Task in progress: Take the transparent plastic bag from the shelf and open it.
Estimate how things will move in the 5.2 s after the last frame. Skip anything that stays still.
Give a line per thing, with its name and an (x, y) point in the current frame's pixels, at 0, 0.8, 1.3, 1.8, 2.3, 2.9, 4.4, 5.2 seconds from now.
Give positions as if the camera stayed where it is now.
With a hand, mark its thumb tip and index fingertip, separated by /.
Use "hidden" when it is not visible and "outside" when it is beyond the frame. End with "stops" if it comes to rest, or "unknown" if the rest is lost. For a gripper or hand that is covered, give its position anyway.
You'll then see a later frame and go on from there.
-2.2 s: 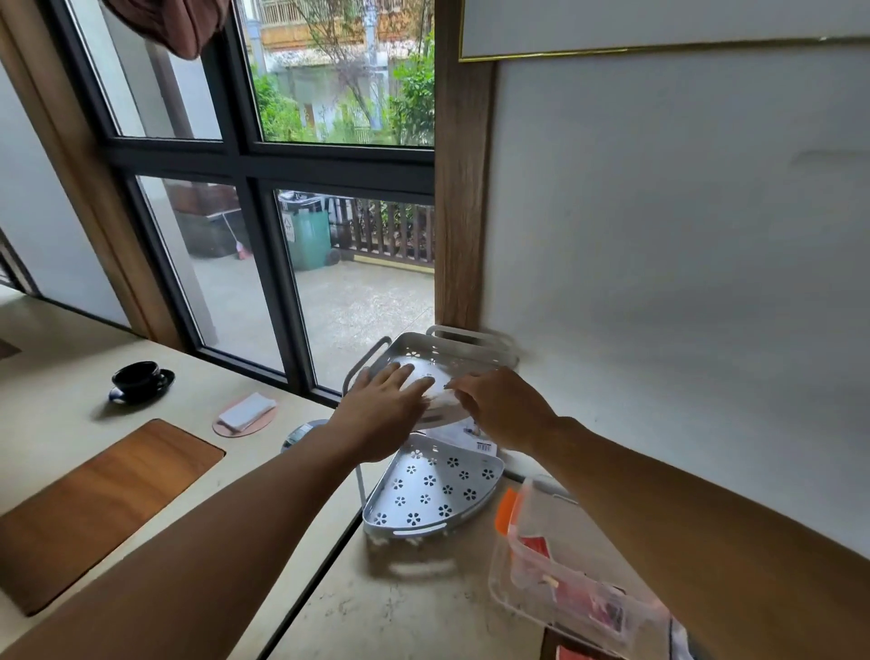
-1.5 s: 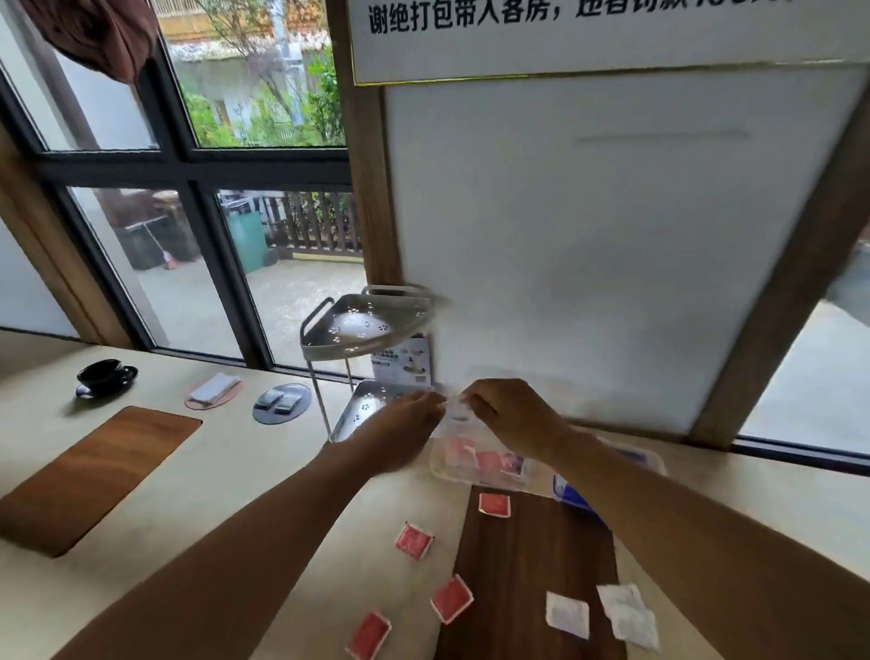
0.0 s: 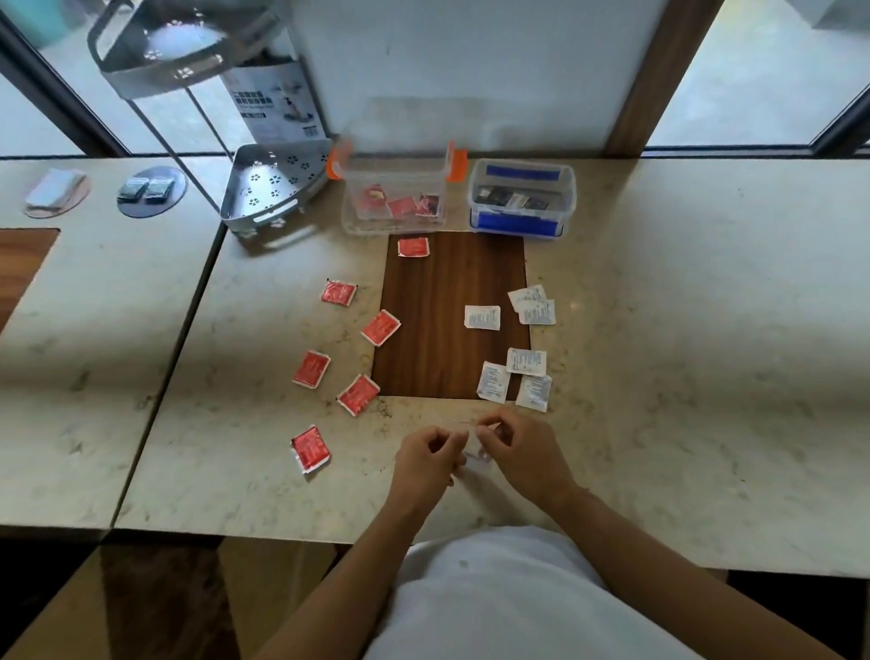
transparent zip plastic bag: (472, 448) (470, 448) (479, 481) (483, 477) (477, 441) (474, 438) (476, 426) (458, 423)
small white and dark green packet: (474, 459) hidden hidden hidden (471, 444) (479, 443) (473, 433) (462, 433)
left hand: (464, 430)/(469, 447) (469, 436)/(478, 445) (469, 452)/(474, 464) (473, 451)/(480, 465) (461, 439)/(452, 453) (453, 448)/(453, 426) (465, 419)/(471, 445) (428, 406)/(445, 418)
right hand: (478, 425)/(475, 425) (475, 444)/(476, 446) (475, 461)/(482, 473) (480, 453)/(490, 471) (498, 425)/(508, 437) (490, 432)/(483, 437) (500, 394)/(494, 395) (481, 412)/(469, 404)

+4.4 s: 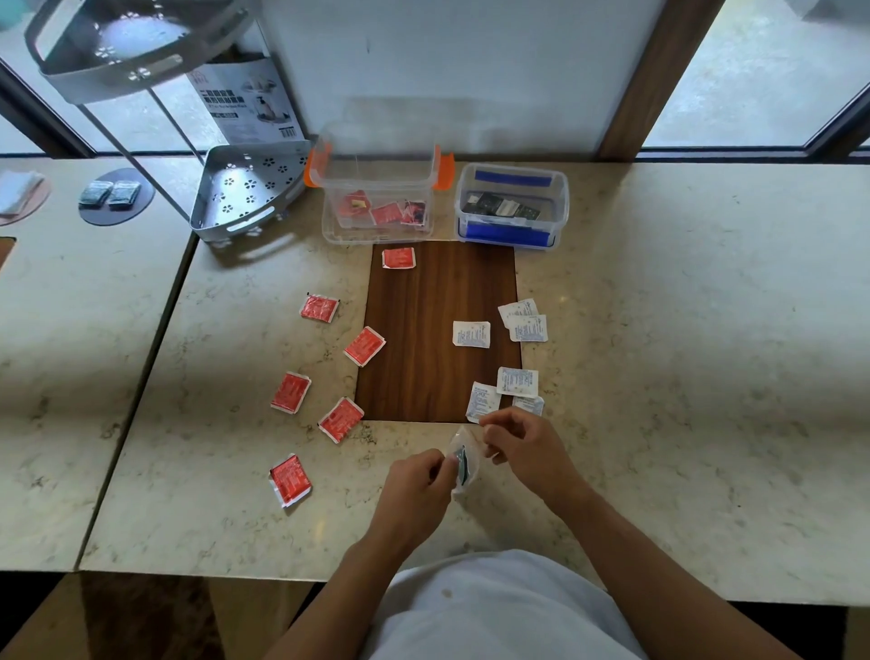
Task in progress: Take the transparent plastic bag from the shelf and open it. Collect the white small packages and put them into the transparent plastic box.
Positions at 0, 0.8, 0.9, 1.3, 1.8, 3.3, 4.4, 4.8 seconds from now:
transparent zip plastic bag: (465, 459) (447, 449) (440, 442) (444, 393) (506, 234) (518, 197) (615, 492) (612, 470)
small white and dark green packet: (462, 467) (450, 466) (449, 462) (457, 422) (506, 274) (513, 215) hidden hidden
left hand: (453, 453)/(460, 480) (414, 438)/(432, 450) (408, 429)/(429, 438) (395, 372)/(441, 385) (503, 251)/(510, 266) (502, 239)/(504, 244) (499, 471)/(504, 483) (483, 465)/(492, 475)
right hand: (490, 424)/(484, 425) (470, 441)/(458, 433) (471, 441)/(454, 436) (488, 410)/(480, 410) (523, 268)/(517, 265) (537, 231)/(532, 247) (627, 521)/(646, 515) (575, 464)/(578, 459)

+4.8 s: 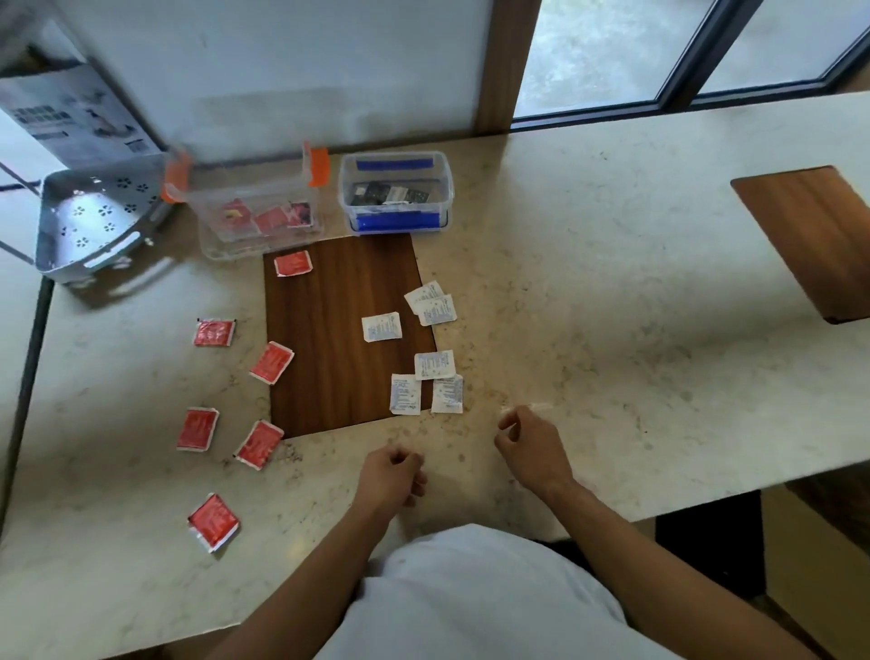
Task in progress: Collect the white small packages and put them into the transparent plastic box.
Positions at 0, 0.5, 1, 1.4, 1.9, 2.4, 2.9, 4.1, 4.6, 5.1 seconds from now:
small white and dark green packet: (447, 395) (442, 394) (425, 414) (372, 439) (370, 443) (373, 445) hidden hidden hidden hidden
small white and dark green packet: (405, 395) (405, 395) (405, 395) (405, 395) (406, 411) (381, 454) (377, 453) (377, 448) (372, 447) hidden
small white and dark green packet: (435, 365) (435, 365) (435, 365) (435, 365) (435, 365) (435, 365) (428, 365) (400, 428) (402, 433) (381, 444)
left hand: (410, 454)/(420, 462) (383, 449)/(400, 457) (392, 427)/(420, 443) (374, 441)/(390, 439) (366, 453)/(383, 441) (376, 456)/(396, 437) (373, 452)/(381, 430) (359, 419)/(382, 424) (369, 445)/(376, 432) (374, 444)/(383, 419)
right hand: (496, 431)/(498, 426) (436, 399)/(453, 372) (419, 430)/(421, 421) (411, 410)/(402, 388) (397, 420)/(402, 402) (376, 445)/(374, 441) (430, 372)/(433, 344) (389, 424)/(386, 420) (401, 421)/(399, 420) (378, 432)/(380, 403)

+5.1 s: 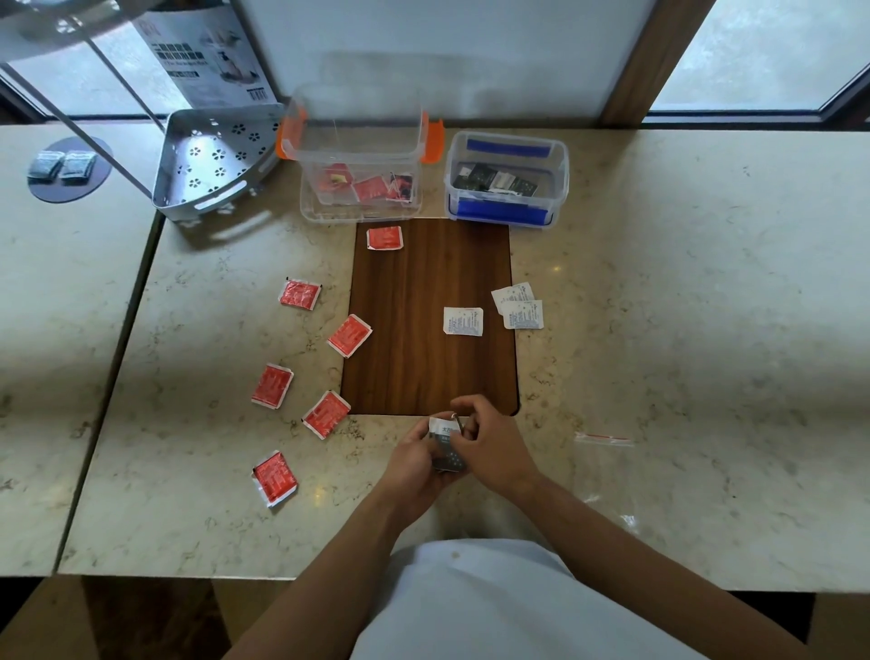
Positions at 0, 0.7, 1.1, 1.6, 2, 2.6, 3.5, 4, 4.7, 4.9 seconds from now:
small white and dark green packet: (446, 442) (455, 447) (460, 426) (431, 399) (450, 362) (446, 374) (447, 381) hidden hidden hidden
small white and dark green packet: (523, 316) (523, 316) (523, 316) (523, 316) (515, 313) (484, 357) (473, 374) (426, 380) (425, 387) (424, 394)
small white and dark green packet: (464, 321) (464, 321) (464, 321) (464, 321) (464, 321) (464, 321) (464, 321) (464, 322) (447, 357) (448, 374)
left hand: (441, 442)/(453, 419) (441, 448)/(459, 430) (456, 445)/(450, 424) (431, 394)/(433, 368) (453, 358)/(457, 326) (432, 329)/(467, 351) (423, 343)/(462, 354) (401, 334)/(443, 355) (398, 340)/(441, 363) (403, 347)/(441, 367)
right hand: (449, 433)/(455, 402) (462, 444)/(461, 417) (469, 425)/(475, 436) (456, 399)/(460, 422) (515, 317)/(518, 290) (485, 350)/(478, 353) (464, 372)/(465, 361) (484, 332)/(479, 315) (449, 355)/(440, 350) (460, 370)/(451, 375)

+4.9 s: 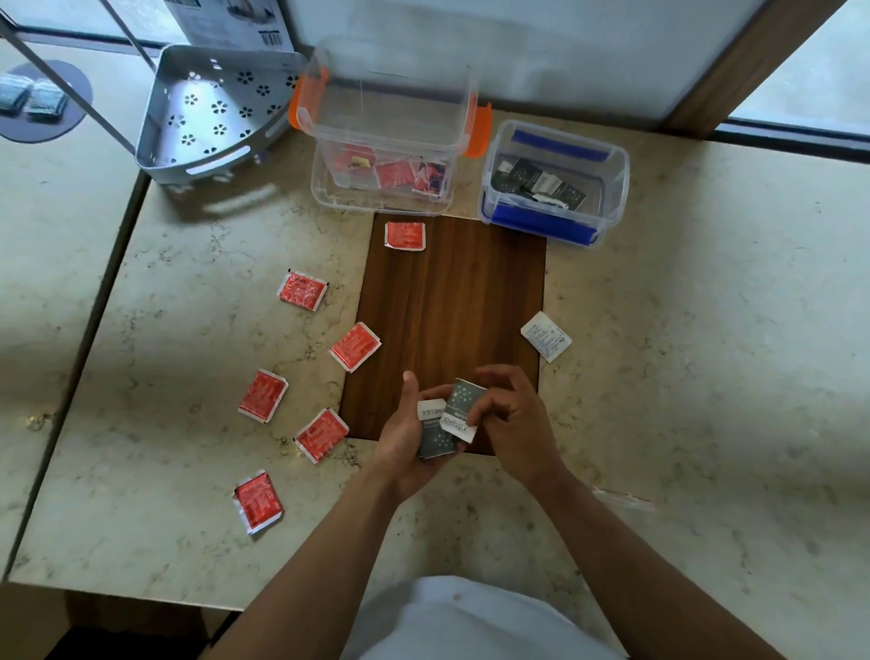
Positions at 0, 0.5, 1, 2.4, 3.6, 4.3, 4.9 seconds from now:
small white and dark green packet: (434, 430) (435, 410) hidden hidden hidden hidden hidden
small white and dark green packet: (462, 410) (451, 422) (440, 402) hidden hidden hidden hidden
small white and dark green packet: (545, 336) (545, 336) (545, 336) (440, 430) (568, 161) (565, 163) hidden
left hand: (417, 375)/(454, 397) (408, 373)/(454, 390) (413, 355)/(451, 368) (415, 376)/(455, 393) (543, 184)/(538, 181) (549, 164)/(537, 166) (475, 217)/(470, 215)
right hand: (477, 409)/(469, 419) (466, 415)/(460, 421) (465, 396)/(458, 382) (457, 436)/(457, 415) (579, 171)/(570, 176) (575, 166)/(578, 161) (532, 225)/(536, 216)

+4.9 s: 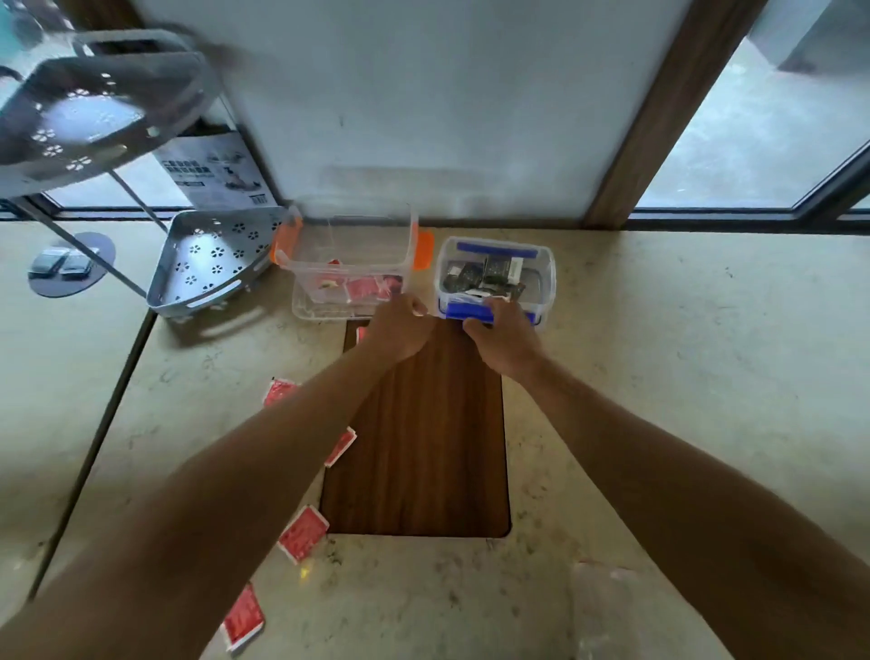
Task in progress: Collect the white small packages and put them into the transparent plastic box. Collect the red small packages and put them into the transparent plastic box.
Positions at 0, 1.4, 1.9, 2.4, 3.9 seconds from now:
small red packet: (341, 445) (333, 441) (280, 487) (265, 572) (260, 624)
small red packet: (302, 533) (302, 533) (302, 533) (302, 533) (252, 612)
left hand: (424, 317)/(421, 315) (268, 483)/(278, 488) (249, 481)/(271, 494) (252, 569)/(263, 542) (224, 563)/(273, 572)
right hand: (469, 319)/(474, 311) (328, 457)/(349, 432) (272, 499)/(274, 490) (293, 562)/(268, 553) (267, 607)/(227, 615)

